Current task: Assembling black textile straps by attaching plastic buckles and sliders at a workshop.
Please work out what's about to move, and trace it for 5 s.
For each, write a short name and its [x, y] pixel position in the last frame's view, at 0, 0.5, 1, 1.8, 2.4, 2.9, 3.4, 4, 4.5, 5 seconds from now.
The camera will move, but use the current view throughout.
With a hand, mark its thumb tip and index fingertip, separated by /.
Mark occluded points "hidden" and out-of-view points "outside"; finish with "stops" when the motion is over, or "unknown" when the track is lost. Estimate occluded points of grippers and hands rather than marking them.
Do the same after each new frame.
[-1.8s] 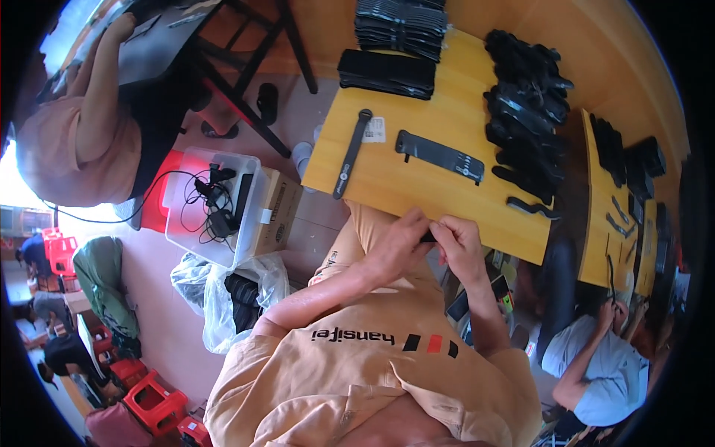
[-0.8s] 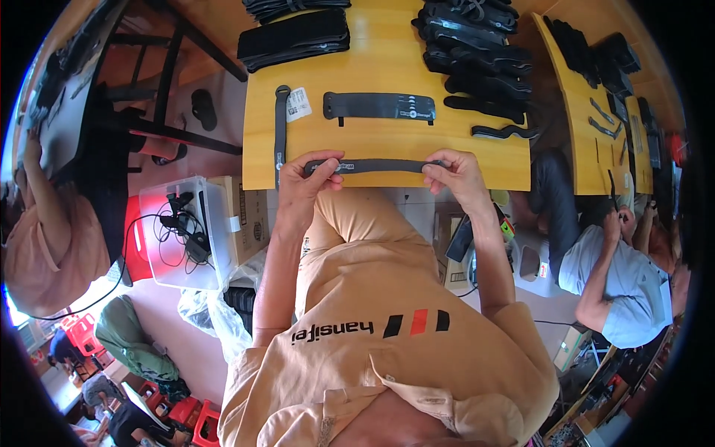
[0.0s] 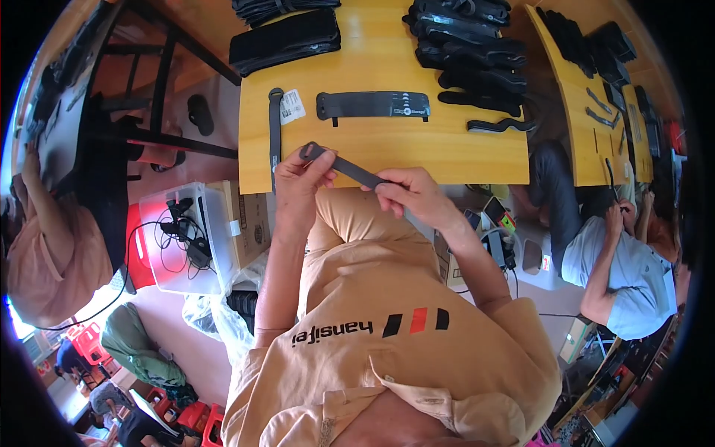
black strap with white logo: [360, 174] [370, 133] [375, 117] stops
left hand: [329, 153]/[330, 152] [320, 132]/[323, 131] [325, 115]/[318, 114] [323, 117]/[316, 117] [321, 115]/[315, 117] [322, 115]/[314, 116] [322, 114]/[314, 116] [344, 118]/[326, 100] [393, 153]/[383, 104] [380, 137]/[357, 96]
right hand: [377, 188]/[368, 191] [424, 133]/[419, 133] [427, 117]/[428, 116] [428, 119]/[432, 115] [429, 119]/[433, 116] [430, 119]/[434, 115] [430, 120]/[433, 114] [439, 123]/[442, 115] [394, 138]/[402, 106] [369, 73]/[375, 53]

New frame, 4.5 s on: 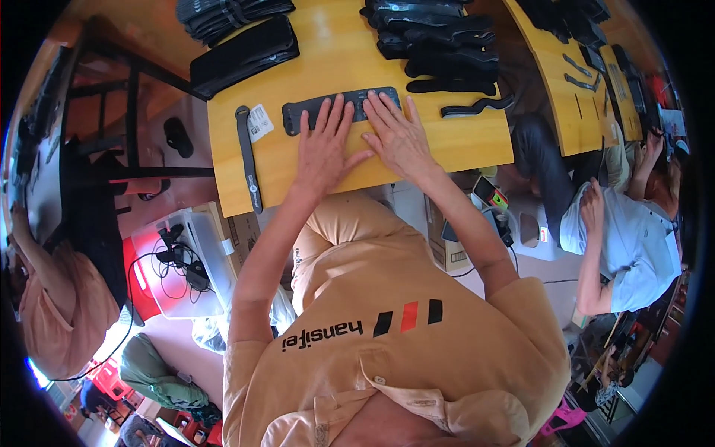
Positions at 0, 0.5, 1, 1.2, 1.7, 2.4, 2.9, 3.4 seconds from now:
layered black strap with white logo: [247, 159] [247, 159] [247, 159] [247, 159] [247, 162] [263, 176] [259, 172] [263, 167]
left hand: [368, 151]/[351, 104] [352, 138]/[323, 100] [338, 135]/[308, 105] [322, 134]/[294, 107] [258, 175]/[234, 167] [287, 178]/[297, 179] [309, 196]/[315, 182] [316, 197]/[321, 184]
right hand: [368, 136]/[370, 103] [331, 75]/[335, 53] [319, 81]/[328, 52] [328, 69]/[335, 48] [411, 108]/[404, 105] [314, 219]/[307, 209] [335, 203]/[327, 197] [338, 206]/[330, 202]

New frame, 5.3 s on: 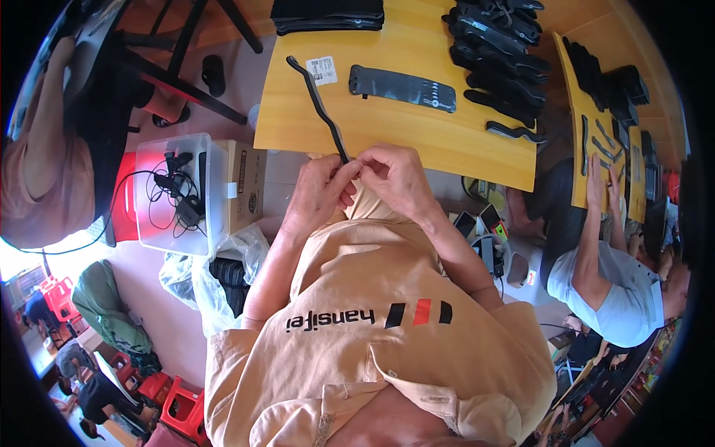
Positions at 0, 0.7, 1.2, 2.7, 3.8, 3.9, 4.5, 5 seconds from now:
layered black strap with white logo: [323, 114] [315, 113] [322, 106] [340, 133] [348, 136] [350, 138] [369, 138] [229, 160]
left hand: [358, 163]/[351, 181] [353, 164]/[357, 171] [346, 164]/[349, 165] [337, 170]/[331, 194] [355, 153]/[339, 185] [357, 152]/[343, 188] [357, 157]/[349, 196] [162, 190]/[163, 221]
right hand: [364, 166]/[361, 164] [363, 163]/[363, 158] [353, 176]/[358, 165] [347, 183]/[360, 171] [364, 156]/[367, 170] [369, 155]/[374, 170] [365, 153]/[363, 173] [551, 135]/[544, 153]

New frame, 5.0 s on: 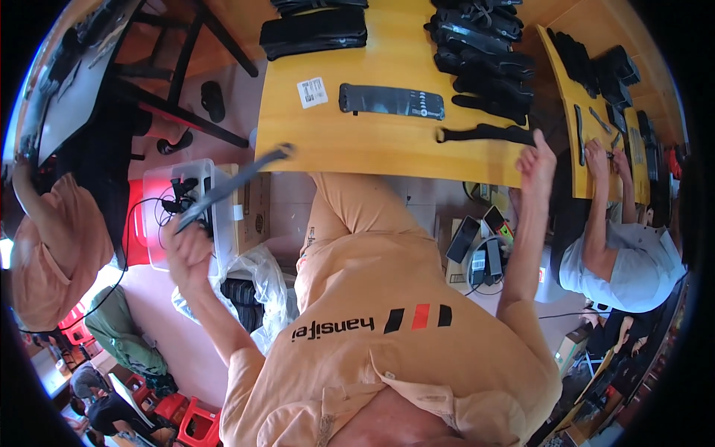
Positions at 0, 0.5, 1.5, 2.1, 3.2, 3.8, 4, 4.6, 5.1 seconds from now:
layered black strap with white logo: [231, 184] [270, 115] [301, 119] stops
black strap with white logo: [487, 133] [471, 179] [397, 174] [390, 118] stops
left hand: [171, 215]/[174, 243] [264, 158]/[279, 167] [369, 187]/[366, 188] [347, 115]/[341, 118] [346, 113]/[335, 115] stops
right hand: [540, 129]/[534, 147] [483, 165]/[483, 177] [444, 168]/[440, 160] [439, 123]/[438, 123] [443, 123]/[444, 118] stops

